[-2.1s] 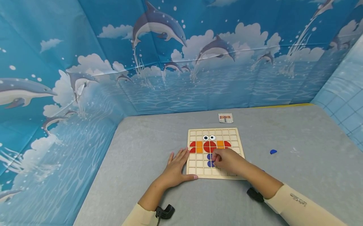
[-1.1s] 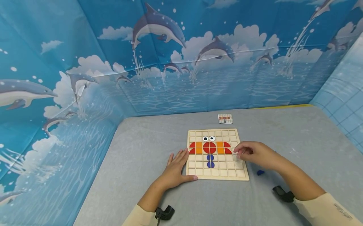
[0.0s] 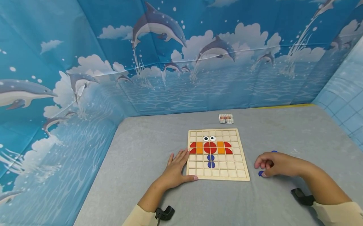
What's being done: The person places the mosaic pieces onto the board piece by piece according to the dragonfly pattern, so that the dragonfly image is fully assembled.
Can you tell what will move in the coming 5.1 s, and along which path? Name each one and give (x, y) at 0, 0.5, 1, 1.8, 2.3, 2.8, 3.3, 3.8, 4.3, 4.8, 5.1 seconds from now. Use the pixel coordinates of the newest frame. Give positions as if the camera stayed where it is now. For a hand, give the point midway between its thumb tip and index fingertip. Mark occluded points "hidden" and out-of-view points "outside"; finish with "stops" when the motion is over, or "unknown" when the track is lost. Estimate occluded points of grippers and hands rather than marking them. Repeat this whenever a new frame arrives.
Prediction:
blue semicircle mosaic piece: (261, 173) (261, 173) (257, 166) (228, 163) (213, 167) (209, 170) stops
right hand: (264, 172) (266, 174) (262, 168) (233, 163) (219, 167) (214, 170) (215, 171) (214, 172) (215, 171) (230, 157) (242, 151)

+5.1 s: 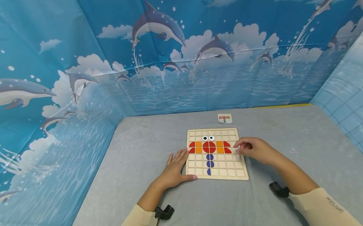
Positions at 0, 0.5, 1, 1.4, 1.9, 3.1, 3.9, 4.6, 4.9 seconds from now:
blue semicircle mosaic piece: (272, 152) (272, 152) (272, 152) (271, 152) (272, 152) (269, 149) (239, 155) (217, 169) (213, 170)
right hand: (241, 150) (262, 143) (273, 146) (275, 150) (275, 153) (273, 149) (244, 157) (224, 168) (219, 169)

